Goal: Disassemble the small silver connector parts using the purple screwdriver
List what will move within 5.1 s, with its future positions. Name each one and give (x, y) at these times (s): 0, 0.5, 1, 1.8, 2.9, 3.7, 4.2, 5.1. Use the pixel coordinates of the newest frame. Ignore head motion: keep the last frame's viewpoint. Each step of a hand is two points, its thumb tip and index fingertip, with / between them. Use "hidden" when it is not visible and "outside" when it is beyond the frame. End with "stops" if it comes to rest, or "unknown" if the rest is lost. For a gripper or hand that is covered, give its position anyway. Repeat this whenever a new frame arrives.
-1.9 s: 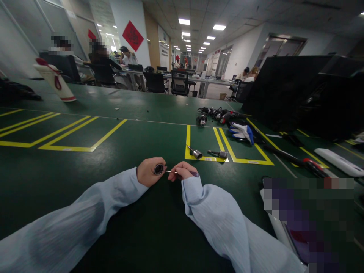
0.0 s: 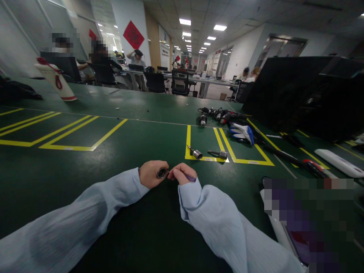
purple screwdriver: (184, 176) (183, 174) (181, 173) (180, 177) (177, 173) (173, 182) (175, 181) (178, 177)
small silver connector: (162, 174) (160, 178) (159, 176) (158, 170) (153, 168) (153, 168) (154, 167) (152, 170)
left hand: (167, 173)/(164, 176) (167, 174)/(164, 177) (167, 174)/(165, 176) (165, 171)/(162, 172) stops

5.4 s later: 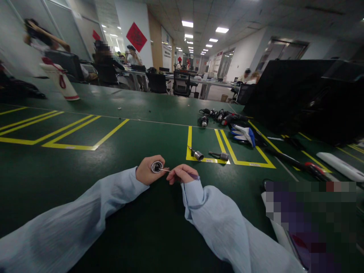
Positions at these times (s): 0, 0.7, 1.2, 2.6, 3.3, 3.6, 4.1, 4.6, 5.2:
purple screwdriver: (179, 173) (183, 170) (185, 172) (176, 188) (180, 166) stops
small silver connector: (157, 167) (158, 152) (190, 135) (198, 150) stops
small silver connector: (197, 155) (197, 155) (197, 155) (187, 165) (158, 161) stops
left hand: (168, 169)/(162, 169) (171, 153)/(163, 152) (196, 138)/(194, 133) (186, 167)/(191, 164) (167, 164)/(164, 159) (166, 164)/(164, 164) (167, 162)/(164, 163) stops
right hand: (175, 168)/(173, 175) (184, 164)/(185, 171) (186, 166)/(189, 173) (176, 183)/(179, 190) (180, 159)/(173, 165) (172, 167)/(167, 166) (174, 164)/(169, 166) stops

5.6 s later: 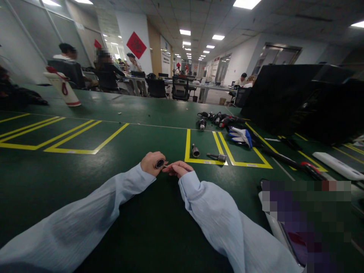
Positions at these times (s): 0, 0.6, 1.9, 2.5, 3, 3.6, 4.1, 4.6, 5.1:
left hand: (166, 162)/(163, 165) (167, 164)/(163, 165) (167, 163)/(163, 165) (166, 162)/(163, 163) (167, 161)/(162, 163) (168, 168)/(169, 168) (167, 164)/(165, 163) (168, 162)/(166, 161) (165, 161)/(165, 157)
right hand: (172, 166)/(169, 168) (173, 166)/(172, 167) (173, 166)/(169, 167) (172, 165)/(167, 168) (170, 166)/(167, 168) (176, 164)/(172, 172) (175, 163)/(170, 168) (175, 163)/(170, 167) (181, 161)/(176, 165)

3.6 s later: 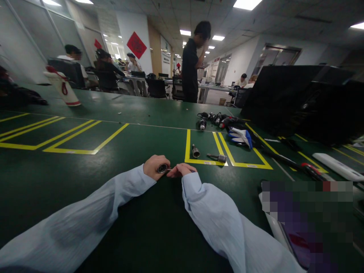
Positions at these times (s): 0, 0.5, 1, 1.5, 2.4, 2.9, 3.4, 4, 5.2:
purple screwdriver: (181, 170) (178, 167) (178, 166) (179, 165) (212, 148) hidden hidden (180, 170) (185, 183)
small silver connector: (162, 168) (158, 162) (157, 162) (157, 160) (195, 154) (189, 156) stops
small silver connector: (221, 159) (221, 159) (221, 159) (221, 159) (218, 157) (218, 156) (171, 163) (168, 177) hidden
left hand: (168, 169)/(169, 169) (167, 164)/(165, 164) (168, 163)/(166, 161) (165, 161)/(165, 158) (195, 159)/(199, 144) (194, 162)/(194, 143) (176, 184)/(178, 166) (171, 183)/(175, 167) (170, 191)/(174, 189)
right hand: (176, 164)/(172, 173) (175, 164)/(170, 168) (175, 163)/(170, 168) (181, 161)/(176, 166) (208, 144)/(207, 143) (219, 159)/(217, 156) unknown

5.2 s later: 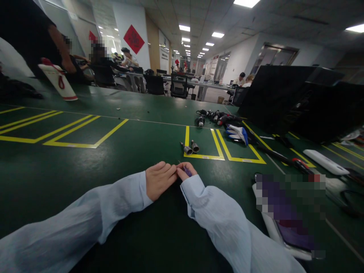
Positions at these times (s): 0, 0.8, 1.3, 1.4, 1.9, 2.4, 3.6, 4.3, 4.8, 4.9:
purple screwdriver: (186, 171) (196, 184) (199, 180) (199, 180) (193, 183) (196, 181) (190, 185) (197, 181) (192, 184) (191, 184)
small silver connector: hidden (162, 166) (162, 167) (162, 167) (162, 166) (162, 166) (168, 174) (170, 183) stops
left hand: (172, 178)/(175, 176) (160, 171)/(165, 160) (163, 173)/(167, 162) (163, 173)/(167, 163) (164, 174)/(167, 161) (163, 171)/(164, 160) (170, 181)/(171, 167) (171, 189)/(175, 179) stops
right hand: (177, 169)/(178, 170) (192, 169)/(187, 185) (194, 166)/(190, 182) (193, 167)/(189, 183) (185, 174)/(185, 190) (190, 169)/(187, 184) (181, 176)/(179, 190) (189, 172)/(185, 186) (183, 176)/(181, 191) (181, 177)/(179, 192)

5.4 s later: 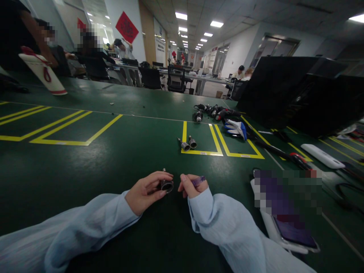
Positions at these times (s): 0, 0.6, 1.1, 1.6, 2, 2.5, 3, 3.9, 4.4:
purple screwdriver: (191, 183) (186, 188) (178, 191) (173, 199) (171, 202) (172, 201) (193, 178) (188, 180) (185, 181)
small silver connector: (167, 186) (160, 176) (158, 172) (154, 176) (155, 176) (155, 177) (156, 179) (160, 179) (161, 176)
left hand: (166, 192)/(171, 181) (161, 181)/(164, 168) (160, 178)/(161, 164) (158, 178)/(158, 170) (159, 178)/(158, 171) (159, 178)/(158, 172) (161, 179)/(160, 173) (164, 180)/(164, 173) (164, 179)/(164, 168)
right hand: (181, 175)/(178, 192) (176, 180)/(177, 198) (170, 187)/(165, 191) (163, 196)/(159, 197) (162, 198)/(158, 199) (166, 194)/(161, 198) (187, 166)/(185, 183) (182, 169)/(179, 184) (179, 172)/(178, 186)

